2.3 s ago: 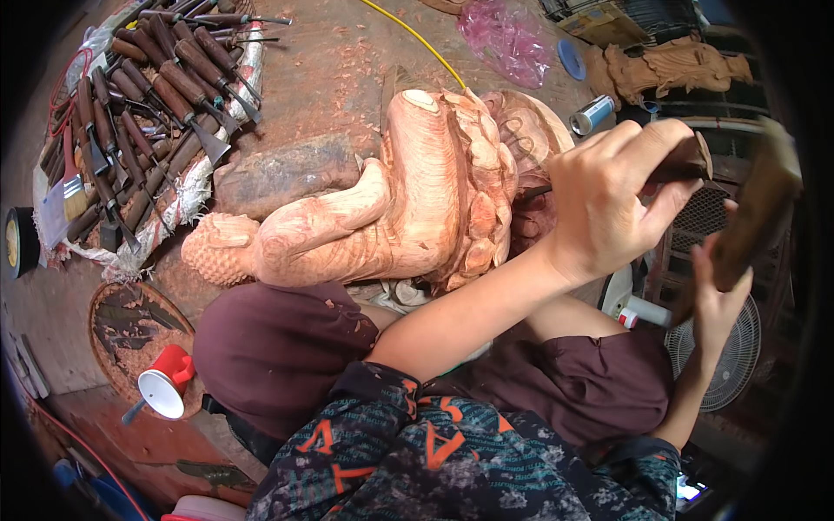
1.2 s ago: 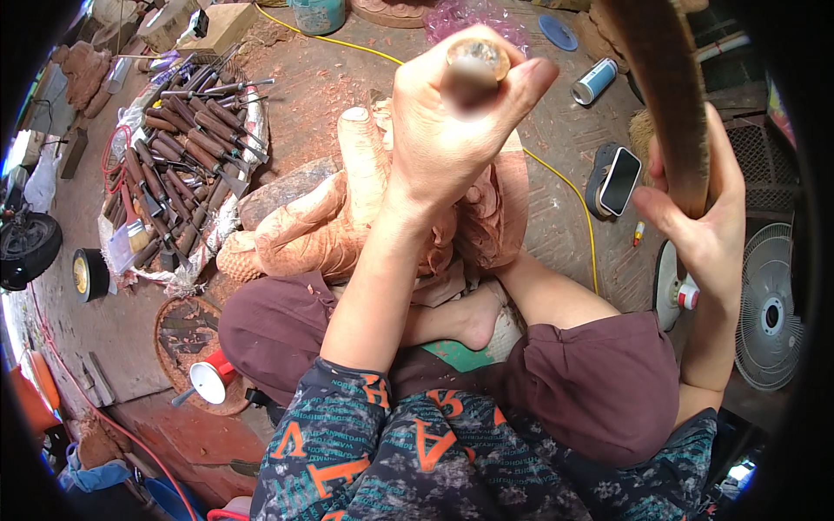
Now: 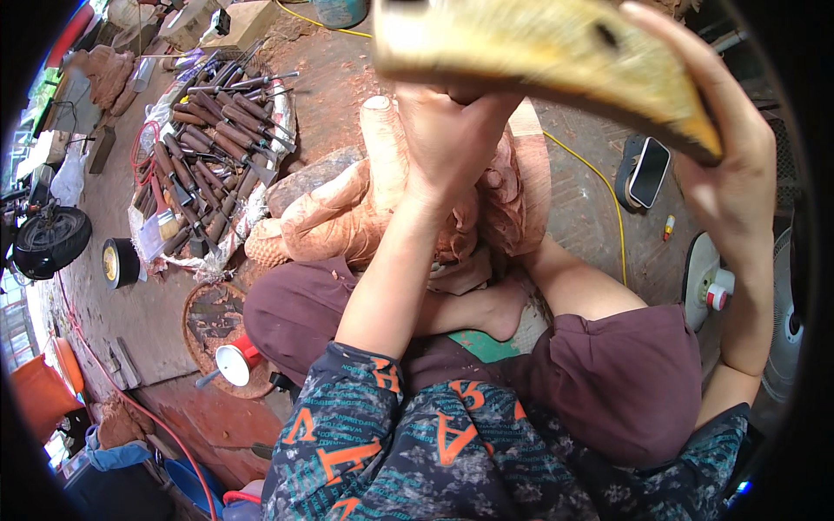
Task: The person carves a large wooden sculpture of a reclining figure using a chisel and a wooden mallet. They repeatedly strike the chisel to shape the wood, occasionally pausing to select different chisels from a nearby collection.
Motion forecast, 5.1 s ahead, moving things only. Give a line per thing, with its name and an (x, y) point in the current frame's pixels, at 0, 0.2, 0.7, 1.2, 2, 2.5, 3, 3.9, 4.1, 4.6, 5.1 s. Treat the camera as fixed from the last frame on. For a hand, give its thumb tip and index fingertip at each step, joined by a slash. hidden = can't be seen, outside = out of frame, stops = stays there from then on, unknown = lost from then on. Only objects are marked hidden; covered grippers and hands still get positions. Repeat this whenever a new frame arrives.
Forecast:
flat wooden mallet with holes: (573, 68) (719, 85) (664, 41) (698, 40) (531, 67) (541, 81) (552, 78) (748, 90) hidden hidden hidden
chisel with worn mushroomed wooden handle: (463, 96) (453, 92) (447, 78) (419, 87) hidden hidden hidden hidden hidden hidden hidden
narrow gouge with dark wooden handle: hidden hidden hidden hidden hidden hidden (254, 75) (569, 139) (570, 145) (542, 124) (525, 109)
left hand: (525, 75)/(511, 89) (521, 63)/(512, 90) (513, 56)/(499, 87) (471, 40)/(476, 69) (235, 93)/(202, 90) (279, 117)/(284, 115) (264, 69)/(265, 74) (662, 176)/(639, 115) (656, 170)/(624, 120) (624, 130)/(576, 84) (595, 93)/(544, 58)
right hand: (673, 96)/(658, 27) (687, 107)/(694, 83) (671, 93)/(658, 8) (673, 85)/(664, 19) (550, 137)/(525, 68) (546, 146)/(537, 89) (542, 149)/(542, 100) (685, 134)/(702, 73) (709, 138)/(727, 66) (746, 149)/(748, 95) unknown

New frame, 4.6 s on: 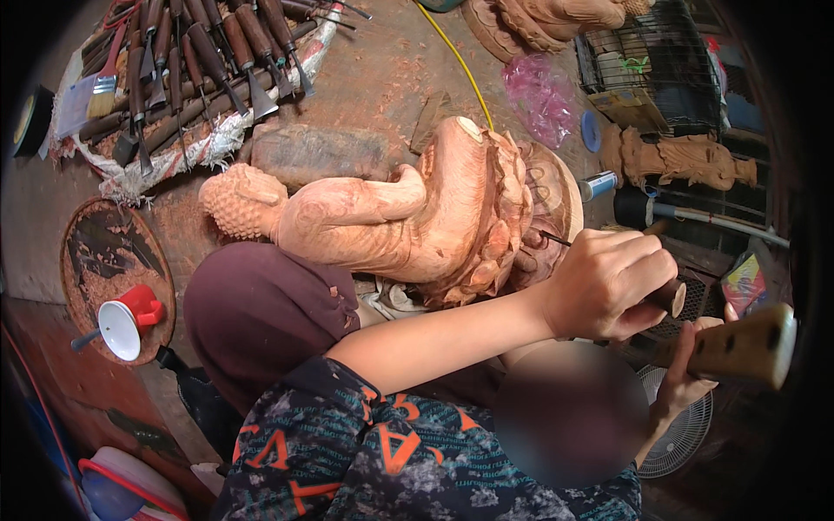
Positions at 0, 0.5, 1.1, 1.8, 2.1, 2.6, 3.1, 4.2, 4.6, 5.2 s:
flat wooden mallet with holes: (730, 349) (730, 344) (730, 330) (747, 305) (730, 278) (584, 252) (564, 246) (547, 259) stops
narrow gouge with dark wooden handle: (612, 268) (611, 253) (605, 232) (613, 222) (610, 213) (516, 55) hidden hidden hidden hidden
left hand: (654, 305)/(661, 278) (658, 280)/(662, 256) (660, 242)/(657, 225) (651, 228)/(646, 214) (640, 238)/(640, 226) outside (283, 35)/(282, 13) (226, 60)/(213, 62) (223, 83)/(206, 72) (235, 53)/(228, 50)
right hand: (689, 326)/(710, 305) (699, 317)/(735, 294) (700, 309)/(725, 279) (706, 293)/(734, 263) (666, 290)/(691, 255) (552, 307)/(569, 260) (541, 306)/(555, 261) (535, 316)/(554, 258) (534, 314)/(555, 255) (534, 321)/(553, 249)

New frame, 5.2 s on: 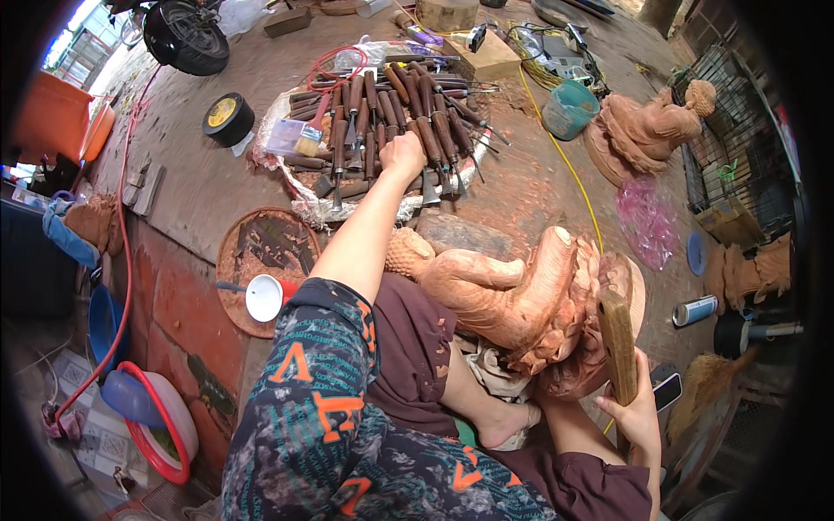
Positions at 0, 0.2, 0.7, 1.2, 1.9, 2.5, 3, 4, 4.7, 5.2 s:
flat wooden mallet with holes: (619, 352) (620, 352) (615, 356) (608, 359) (682, 357) (743, 425) (739, 422) (737, 406) (743, 413) (746, 421)
flared chisel with brown wooden handle: hidden hidden hidden hidden (554, 105) (665, 357) (668, 352) (670, 345) stops
left hand: (416, 149)/(410, 144) (419, 148)/(413, 143) (377, 118)/(374, 118) (415, 103)/(411, 96) (585, 79)/(580, 73) (686, 398)/(719, 359) (693, 390)/(718, 352) (696, 385)/(718, 339) (701, 364)/(722, 317) (696, 374)/(720, 328)
right hand: (594, 408)/(624, 346) (596, 402)/(626, 347) (593, 407)/(620, 356) (589, 410)/(616, 357) (648, 388)/(665, 366) (716, 421)/(743, 399) (706, 420)/(729, 402) (700, 420)/(709, 414) (701, 419)/(727, 398) (707, 417)/(728, 400)

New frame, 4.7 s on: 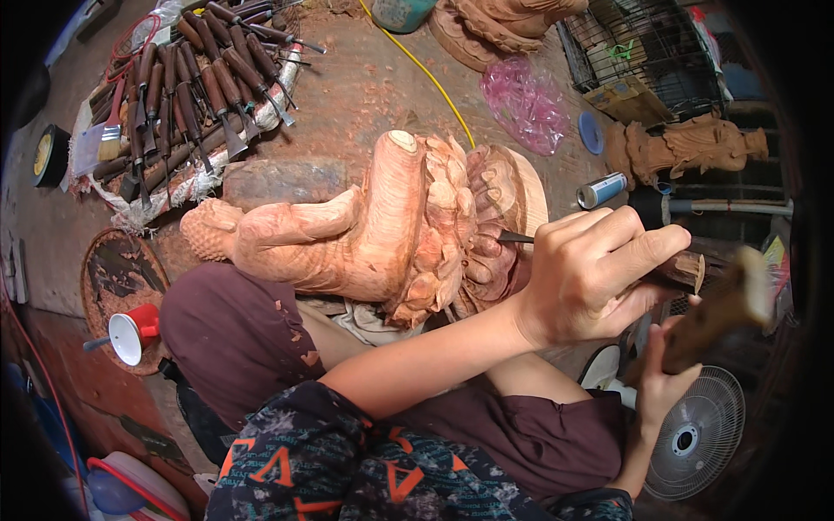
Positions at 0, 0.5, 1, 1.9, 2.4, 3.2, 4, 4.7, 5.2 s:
flat wooden mallet with holes: (710, 323) (717, 332) (717, 334) (719, 326) (725, 318) (720, 285) (710, 275) (723, 331) (700, 317)
flared chisel with brown wooden handle: (606, 255) (603, 259) (602, 254) (597, 259) (591, 247) (587, 234) (578, 226) (591, 262) (573, 307)
left hand: (654, 287)/(683, 231) (646, 298)/(678, 243) (646, 288)/(676, 238) (643, 295)/(669, 245) (645, 275)/(666, 227) (649, 253)/(657, 204) (633, 240)/(644, 192) (639, 295)/(663, 257) (619, 355)/(652, 344)
right hand: (656, 330)/(685, 304) (663, 327)/(686, 307) (673, 326)/(704, 301) (669, 320)/(703, 294) (670, 318)/(705, 287) (658, 316)/(689, 284) (655, 308)/(686, 274) (664, 325)/(695, 297) (657, 326)/(682, 299)

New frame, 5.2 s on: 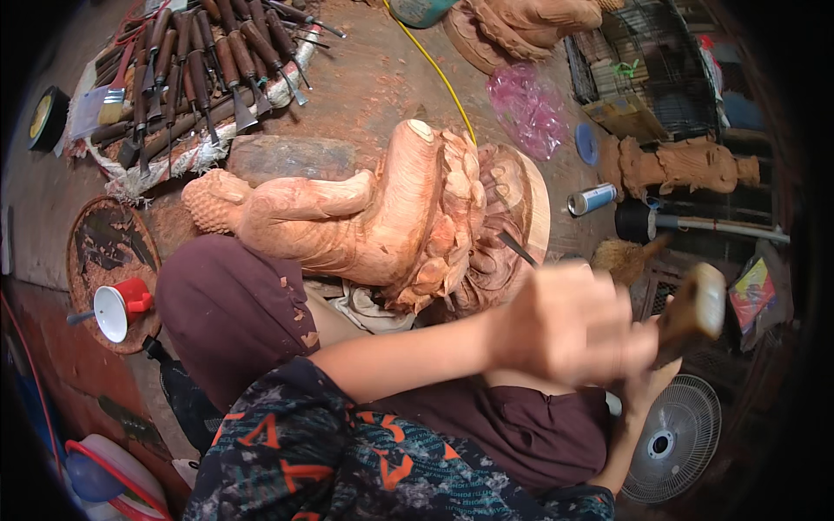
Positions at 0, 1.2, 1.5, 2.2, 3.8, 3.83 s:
flat wooden mallet with holes: (685, 319) (672, 335) (684, 334) (698, 351) (638, 315) (644, 313)
flared chisel with brown wooden handle: (573, 297) (563, 274) (558, 325) (594, 295) (570, 293) (571, 292)
left hand: (614, 344)/(646, 334) (609, 313)/(634, 291) (607, 350)/(633, 320) (626, 322)/(654, 302) (600, 318)/(630, 300) (601, 317)/(630, 300)
right hand: (644, 326)/(669, 301) (636, 344)/(662, 319) (633, 340)/(667, 309) (653, 340)/(693, 316) (650, 339)/(674, 322) (648, 338)/(672, 321)

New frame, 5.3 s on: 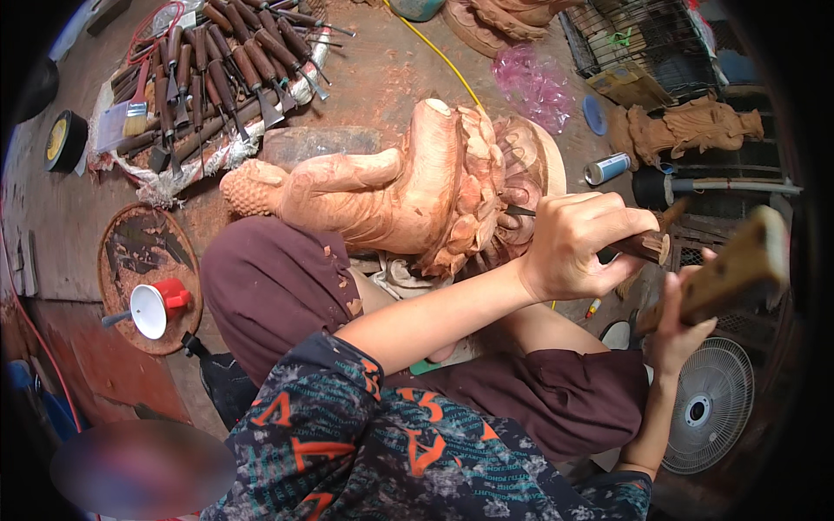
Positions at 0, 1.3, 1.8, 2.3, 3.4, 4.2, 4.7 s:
flat wooden mallet with holes: (725, 276) (677, 245) (672, 253) (717, 276) (717, 258) (722, 294) (713, 282)
flared chisel with brown wooden handle: (593, 231) (586, 277) (583, 284) (611, 235) (599, 219) (603, 248) (597, 257)
left hand: (628, 248)/(647, 224) (620, 303)/(655, 275) (625, 309)/(640, 282) (665, 244)/(671, 221) (654, 218)/(654, 191) (655, 268)/(662, 241) (647, 279)/(657, 253)
right hand: (670, 279)/(691, 256) (647, 289)/(662, 255) (637, 305)/(662, 270) (673, 294)/(693, 260) (674, 289)/(698, 257) (674, 307)/(701, 286) (670, 305)/(690, 284)

